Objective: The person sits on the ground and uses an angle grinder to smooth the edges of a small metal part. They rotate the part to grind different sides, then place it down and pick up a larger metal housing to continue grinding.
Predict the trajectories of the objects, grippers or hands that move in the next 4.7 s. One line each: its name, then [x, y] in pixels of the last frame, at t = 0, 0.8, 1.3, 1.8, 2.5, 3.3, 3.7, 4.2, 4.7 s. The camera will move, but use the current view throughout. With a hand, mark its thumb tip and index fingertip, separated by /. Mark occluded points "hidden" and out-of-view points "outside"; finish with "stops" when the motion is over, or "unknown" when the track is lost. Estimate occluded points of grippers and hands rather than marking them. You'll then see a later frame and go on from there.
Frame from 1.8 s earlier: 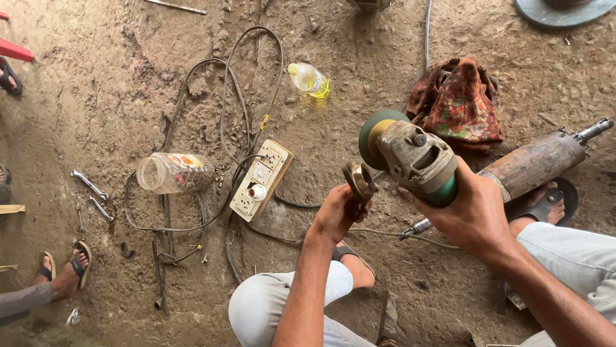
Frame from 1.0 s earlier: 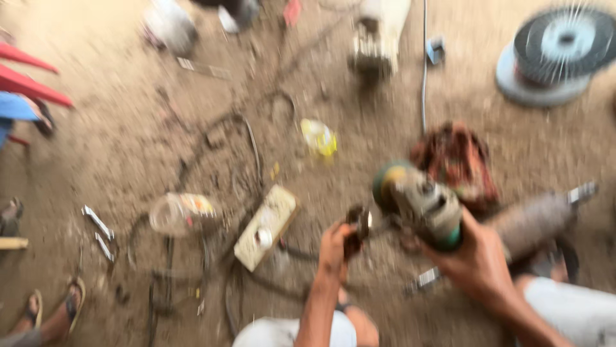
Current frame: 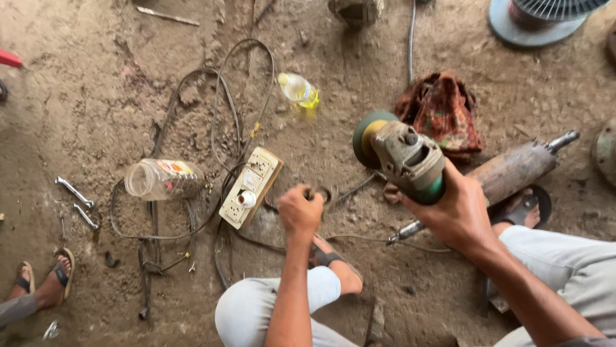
green angle grinder: [408, 161] [395, 176] [395, 178] [394, 178] [403, 169] [391, 182] [389, 182] [390, 183] [395, 173]
small flanged metal ring: [319, 196] [333, 177] [337, 174] [341, 176] [347, 184] [329, 179] [333, 180] stops
left hand: [315, 191]/[308, 182] [331, 182]/[347, 183] [336, 182]/[350, 181] [344, 181]/[353, 182] [343, 187]/[344, 173] [328, 183]/[331, 173] [332, 186]/[336, 173] [335, 185]/[336, 170] [338, 186]/[340, 174]
right hand: [402, 198]/[418, 158] [394, 209]/[407, 164] [393, 211]/[405, 168] [393, 213]/[404, 169] [398, 207]/[412, 164] [393, 215]/[407, 182] [393, 215]/[406, 183] [392, 215]/[406, 180] [396, 211]/[409, 167]

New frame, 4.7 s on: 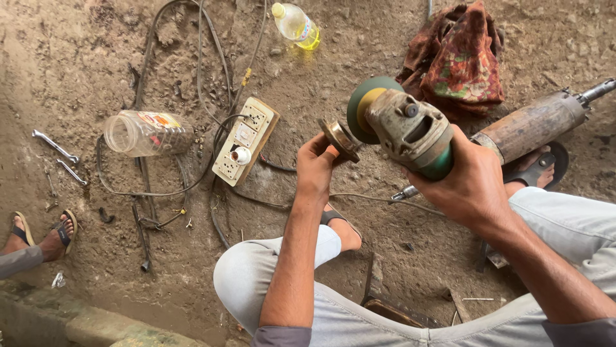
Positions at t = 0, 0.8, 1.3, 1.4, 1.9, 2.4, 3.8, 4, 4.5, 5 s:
green angle grinder: [408, 130] [400, 139] [406, 129] [409, 127] [414, 123] [403, 135] [415, 124] [419, 120] [415, 124] [401, 137]
small flanged metal ring: [340, 139] [340, 137] [355, 148] [360, 147] [346, 141] [342, 136] [367, 154] [362, 147] [348, 141] [339, 143]
left hand: [341, 143]/[344, 129] [342, 142]/[347, 131] [345, 145]/[346, 129] [349, 145]/[351, 129] [347, 148]/[357, 143] [345, 145]/[361, 148] [364, 156]/[374, 155] [361, 152]/[368, 159] [346, 147]/[363, 152] [340, 145]/[356, 151]
right hand: [407, 172]/[425, 122] [402, 176]/[418, 137] [406, 171]/[426, 129] [406, 168]/[427, 122] [409, 168]/[427, 119] [400, 172]/[418, 130] [406, 167]/[426, 119] [409, 165]/[431, 117] [409, 169]/[429, 120] [399, 177]/[416, 130]

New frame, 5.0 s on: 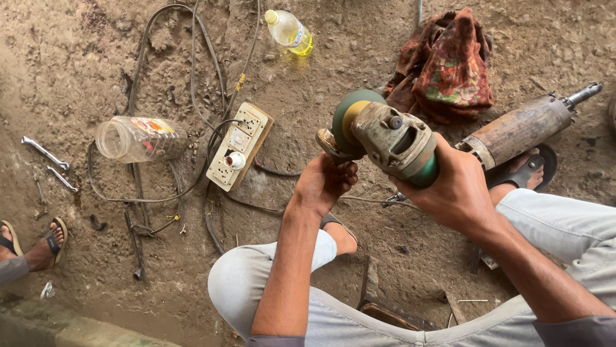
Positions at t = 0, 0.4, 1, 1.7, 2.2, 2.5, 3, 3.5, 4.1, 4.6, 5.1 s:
green angle grinder: [394, 141] [395, 136] [435, 116] [445, 133] [438, 124] [427, 121] [423, 131] [421, 129] [439, 127] [443, 126] [425, 138]
small flanged metal ring: [333, 147] [355, 160] [357, 188] [361, 192] [353, 170] [335, 121] [337, 119] [345, 112] [361, 125] [348, 125] [348, 126]
left hand: [334, 149]/[350, 154] [353, 155]/[363, 168] [356, 181]/[351, 191] [364, 183]/[362, 190] [359, 156]/[358, 162] [335, 126]/[335, 114] [334, 130]/[332, 118] [349, 132]/[346, 110] [360, 149]/[360, 125] [335, 134]/[342, 123] [333, 139]/[339, 120]
right hand: [393, 180]/[408, 134] [393, 177]/[409, 129] [413, 164]/[435, 124] [424, 176]/[447, 141] [421, 169]/[444, 132] [411, 164]/[432, 121] [408, 172]/[426, 130] [405, 172]/[424, 131] [418, 161]/[437, 128] [414, 161]/[431, 135] [401, 167]/[420, 140]

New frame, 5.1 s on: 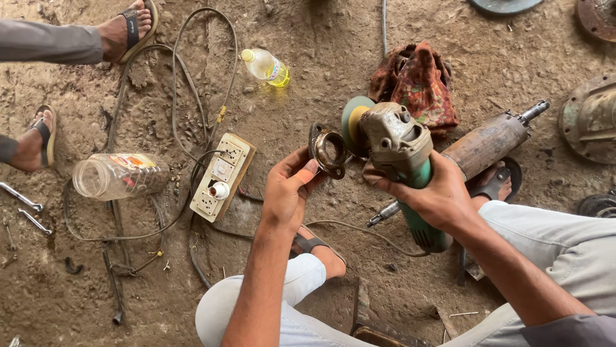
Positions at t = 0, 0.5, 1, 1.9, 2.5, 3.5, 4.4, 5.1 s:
green angle grinder: [400, 157] [388, 159] [387, 160] [395, 152] [391, 149] [382, 146] [376, 147] [386, 143]
small flanged metal ring: [328, 150] [328, 150] [327, 151] [327, 153] [333, 154] [329, 156] [326, 161] [313, 160]
left hand: [314, 163]/[319, 145] [318, 163]/[323, 144] [320, 165]/[324, 147] [312, 167]/[318, 149] [327, 172]/[326, 152] [323, 173]/[324, 155] [314, 173]/[318, 158] [296, 160]/[303, 158]
right hand: [381, 186]/[396, 160] [374, 193]/[390, 161] [373, 195]/[389, 159] [375, 183]/[394, 152] [373, 181]/[393, 150] [371, 181]/[393, 143] [367, 183]/[390, 140] [373, 179]/[393, 141]

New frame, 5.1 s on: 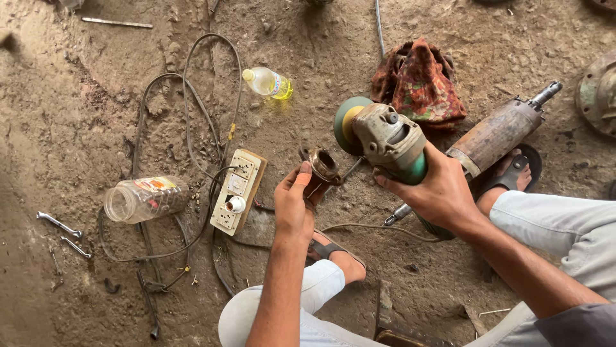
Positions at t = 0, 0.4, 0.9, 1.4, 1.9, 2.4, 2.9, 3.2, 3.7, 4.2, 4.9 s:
green angle grinder: [390, 144] [387, 144] [383, 147] [379, 148] [377, 148] [372, 152] [370, 151] [370, 153] [380, 147] [371, 152] [364, 154]
left hand: [304, 168]/[312, 165] [309, 171]/[311, 165] [320, 179]/[320, 169] [333, 186]/[327, 177] [335, 188]/[330, 179] [333, 188]/[331, 177] [331, 187]/[328, 178] [331, 189]/[327, 179] [327, 184]/[321, 175] [325, 184]/[314, 174] [325, 187]/[314, 177]
right hand: [380, 180]/[398, 140] [380, 182]/[397, 141] [379, 184]/[399, 147] [375, 185]/[394, 150] [372, 185]/[392, 150] [370, 190]/[389, 152] [371, 189]/[388, 150] [371, 191]/[386, 151] [374, 185]/[394, 147] [367, 189]/[384, 156] [360, 194]/[375, 160]

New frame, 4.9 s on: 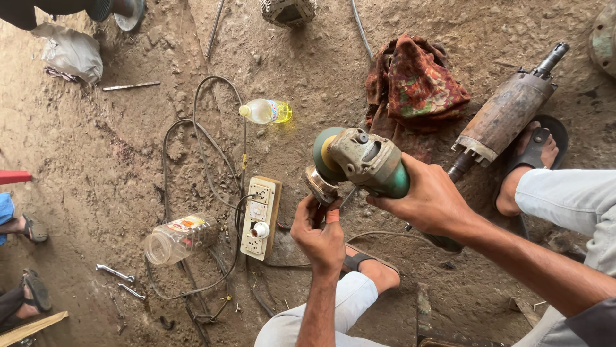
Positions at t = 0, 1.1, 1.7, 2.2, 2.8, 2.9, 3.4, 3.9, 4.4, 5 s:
green angle grinder: [368, 162] [364, 162] [361, 168] [377, 151] [370, 166] [370, 168] [368, 172] [369, 172] [371, 168] [369, 175]
left hand: [337, 200]/[325, 193] [335, 201]/[325, 195] [328, 200]/[321, 194] [315, 194]/[314, 187] [312, 194]/[311, 187] [311, 194]/[309, 187] [313, 196]/[311, 187] [312, 199]/[313, 188] [314, 203]/[316, 191] [320, 201]/[317, 190]
right hand: [371, 202]/[382, 165] [367, 199]/[380, 160] [369, 206]/[378, 165] [378, 191]/[391, 153] [379, 200]/[390, 164] [379, 202]/[390, 169] [380, 205]/[391, 174] [383, 204]/[392, 172] [383, 199]/[395, 168] [379, 208]/[392, 176]

